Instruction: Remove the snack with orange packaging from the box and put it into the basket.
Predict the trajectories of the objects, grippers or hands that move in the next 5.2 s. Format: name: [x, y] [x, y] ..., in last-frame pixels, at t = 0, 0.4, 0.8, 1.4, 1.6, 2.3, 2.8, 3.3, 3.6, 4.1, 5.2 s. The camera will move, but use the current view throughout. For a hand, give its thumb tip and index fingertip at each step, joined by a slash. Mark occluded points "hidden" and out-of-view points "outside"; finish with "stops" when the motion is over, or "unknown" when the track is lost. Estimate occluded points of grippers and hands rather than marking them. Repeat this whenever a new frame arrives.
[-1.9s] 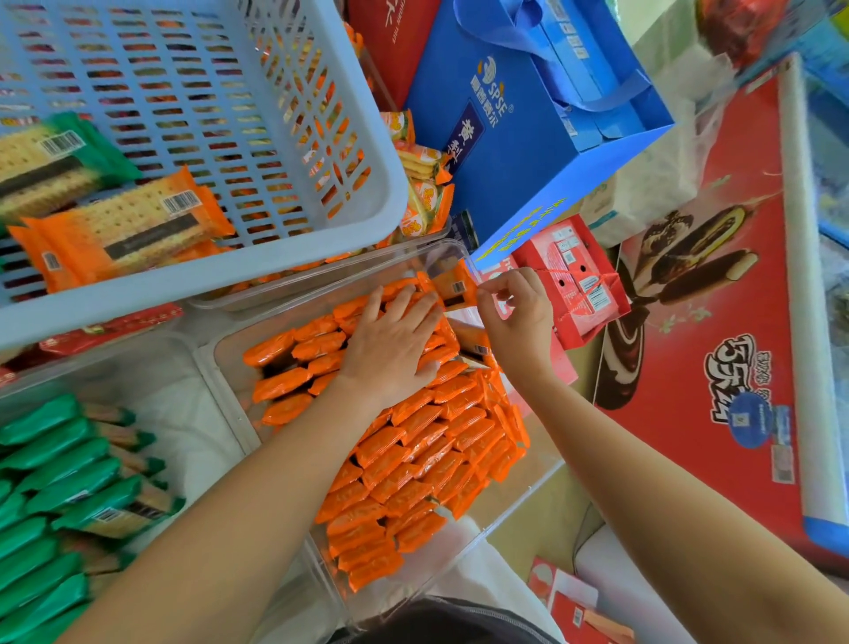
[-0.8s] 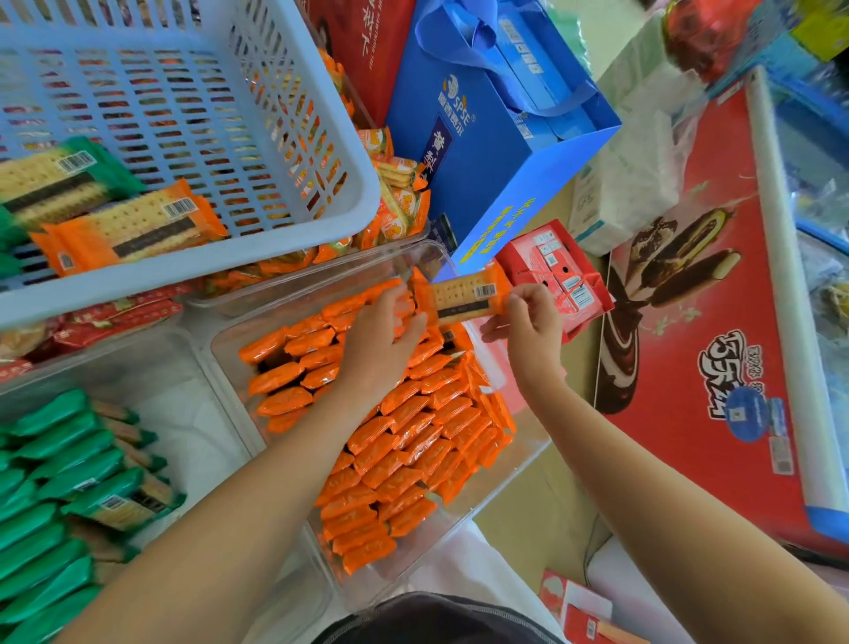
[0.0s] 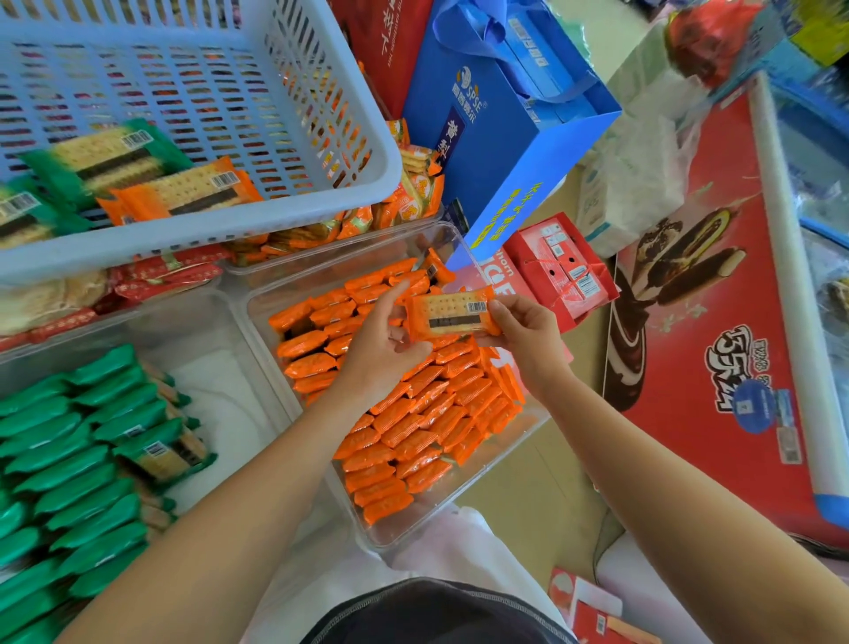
orange cracker packet: [451, 315] [443, 315] [446, 328] [482, 288] [488, 272] [476, 258] [445, 261] [442, 276] stops
orange cracker packet: hidden hidden hidden hidden hidden hidden hidden hidden [458, 306] [454, 303] [475, 328]
left hand: [430, 341]/[412, 283] [418, 311]/[411, 349] [403, 316]/[422, 360] [428, 321]/[422, 291] [446, 303]/[449, 272] [434, 313]/[433, 280] [436, 309]/[439, 273] [430, 316]/[434, 275] [425, 334]/[422, 283] [420, 349]/[434, 303] [440, 330]/[439, 320]
right hand: [493, 307]/[482, 306] [484, 322]/[476, 314] [489, 318]/[488, 330] [503, 281]/[515, 260] [504, 269]/[518, 243] [494, 254]/[502, 230] [454, 266]/[462, 254] [455, 285]/[444, 268] [464, 301]/[464, 298] [460, 304]/[466, 310] [509, 303]/[499, 322]

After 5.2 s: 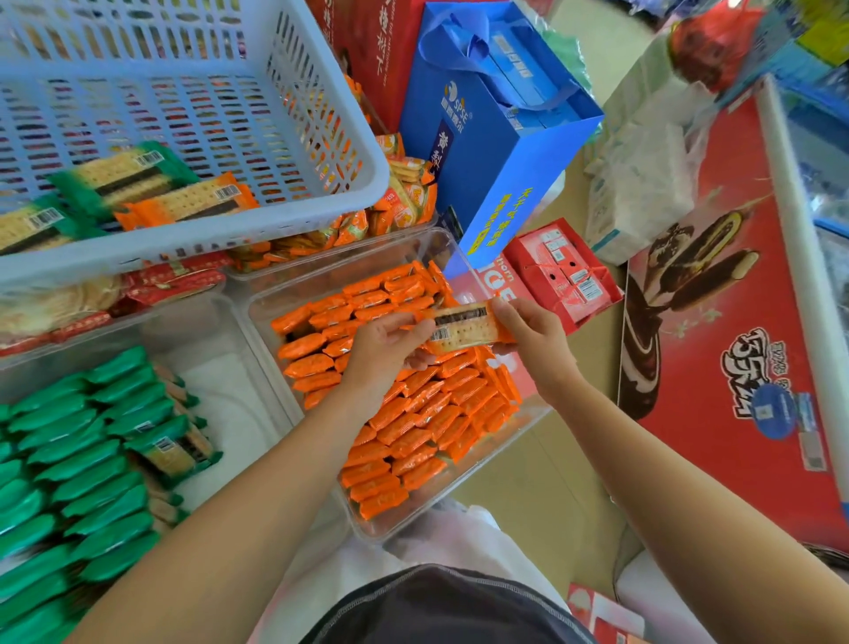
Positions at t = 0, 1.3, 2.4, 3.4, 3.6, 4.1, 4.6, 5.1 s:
orange cracker packet: [464, 327] [461, 345] [478, 304] [452, 307] [454, 306] hidden hidden hidden
orange cracker packet: hidden hidden hidden hidden hidden [455, 312] [458, 300] [470, 288]
left hand: [431, 328]/[431, 319] [436, 365]/[431, 329] [438, 364]/[432, 311] [424, 362]/[430, 321] [435, 351]/[443, 310] [442, 348]/[449, 308] [443, 348]/[450, 307] [443, 297]/[439, 283]
right hand: [497, 301]/[489, 320] [503, 324]/[481, 316] [498, 290]/[507, 278] [468, 335]/[454, 320] [469, 332]/[459, 323] [466, 317]/[468, 313] [483, 301]/[483, 298] [511, 285]/[509, 283]

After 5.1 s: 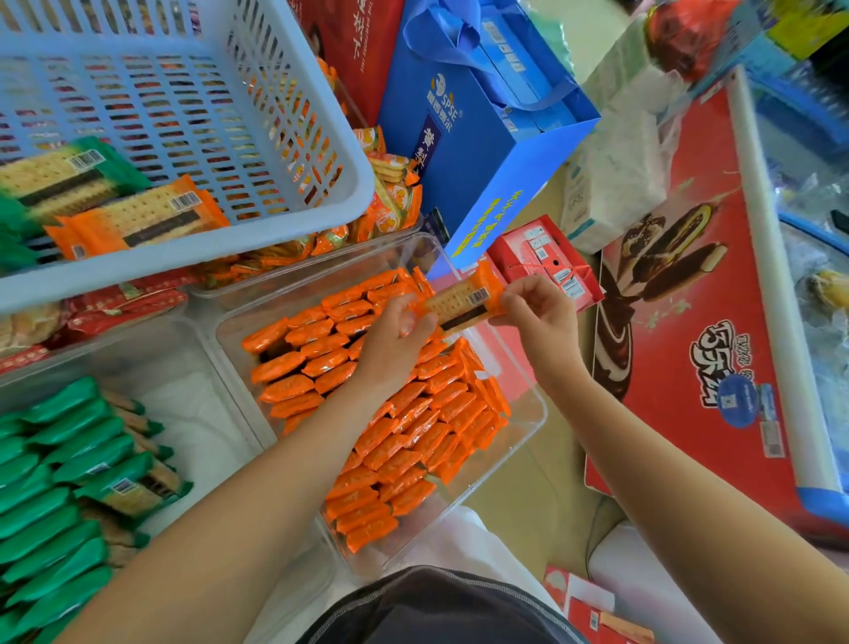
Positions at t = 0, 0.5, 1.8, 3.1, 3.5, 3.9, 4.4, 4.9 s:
orange cracker packet: [460, 303] [465, 344] [446, 377] [467, 298] [451, 317] [444, 310] stops
left hand: [432, 313]/[426, 295] [421, 345]/[432, 337] [398, 356]/[423, 380] [436, 365]/[433, 322] stops
right hand: [504, 300]/[502, 299] [504, 324]/[502, 338] [491, 365]/[488, 371] [481, 298]/[480, 268] [467, 318]/[468, 305] [448, 309]/[450, 294] [455, 319]/[456, 308] [454, 328]/[451, 317]

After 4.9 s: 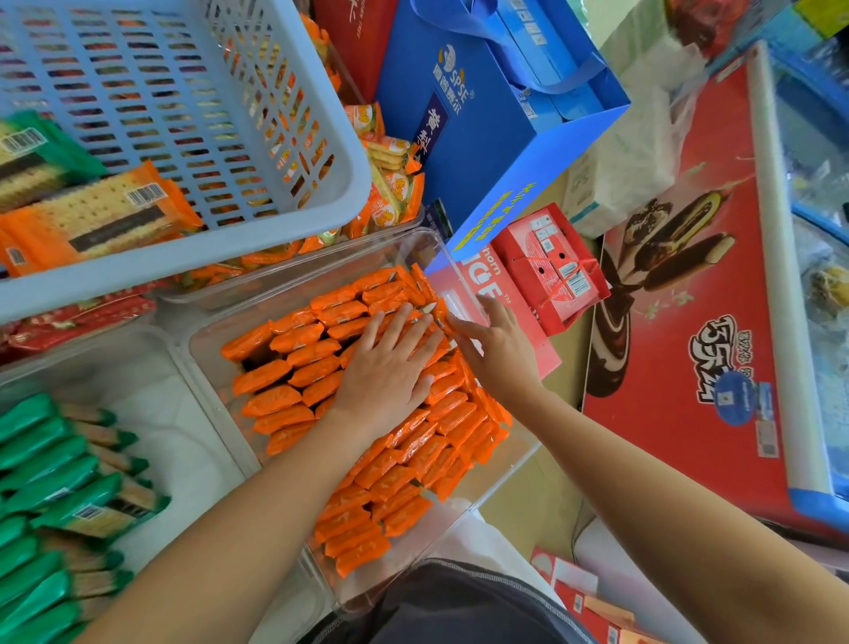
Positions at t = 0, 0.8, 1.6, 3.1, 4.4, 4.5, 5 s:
orange cracker packet: hidden [464, 361] [485, 361] [480, 406] [501, 357] [493, 361] [472, 360]
left hand: [435, 370]/[438, 324] [432, 422]/[441, 376] [444, 379]/[434, 339] [449, 430]/[437, 388] [443, 423]/[455, 368] [443, 421]/[455, 368] [434, 424]/[451, 374]
right hand: [455, 332]/[452, 320] [473, 374]/[473, 377] [529, 353]/[528, 358] [532, 394]/[510, 381] [527, 359]/[536, 335] [517, 359]/[523, 334] [477, 377]/[488, 364]

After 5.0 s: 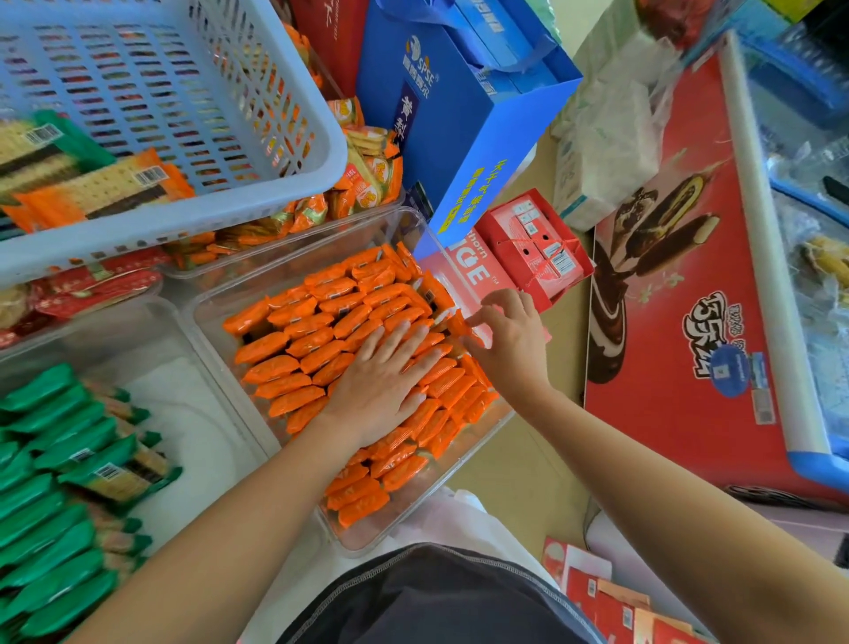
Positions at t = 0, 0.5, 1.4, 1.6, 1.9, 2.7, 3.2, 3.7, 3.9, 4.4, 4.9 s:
orange cracker packet: hidden hidden [465, 315] [458, 322] [464, 315] [484, 330] [475, 337] [471, 347] [471, 357] [473, 351] [500, 324]
left hand: [425, 387]/[439, 340] [427, 388]/[443, 342] [440, 387]/[447, 344] [444, 384]/[456, 335] [439, 382]/[454, 335] [454, 332]/[457, 317] [436, 361]/[434, 309] [441, 351]/[436, 333] [428, 333]/[443, 369] [446, 379]/[435, 362] [452, 361]/[460, 328]
right hand: [463, 343]/[473, 329] [471, 344]/[471, 334] [501, 315]/[499, 318] [484, 324]/[485, 328] [498, 310]/[496, 315] [524, 314]/[516, 329] [521, 334]/[511, 327] [519, 358]/[502, 326] [508, 358]/[512, 355] [518, 339]/[509, 338] [530, 320]/[534, 306]

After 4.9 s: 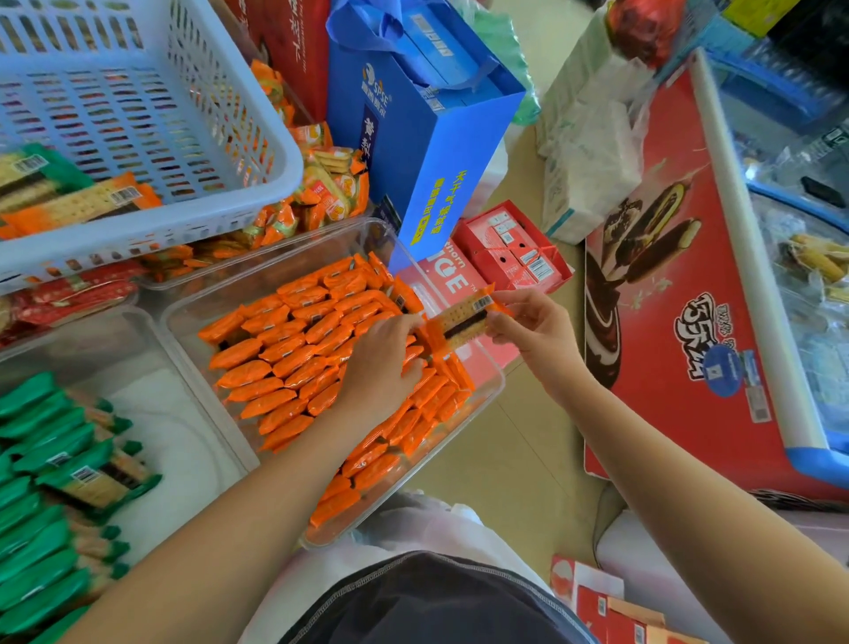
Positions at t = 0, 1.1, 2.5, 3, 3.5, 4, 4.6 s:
orange cracker packet: [462, 320] [452, 309] [426, 328] [426, 328] hidden hidden hidden
orange cracker packet: hidden hidden [448, 366] [449, 362] [469, 336] [453, 370] [425, 387]
left hand: [419, 359]/[425, 327] [418, 371]/[415, 343] [410, 412]/[431, 375] [411, 413]/[432, 375] [420, 362]/[420, 341] [417, 388]/[421, 363] [406, 410]/[398, 383]
right hand: [490, 314]/[493, 302] [469, 317]/[465, 304] [455, 368]/[458, 369] [464, 367]/[468, 368] [514, 333]/[514, 338] [491, 351]/[481, 357] [479, 382]/[456, 362]

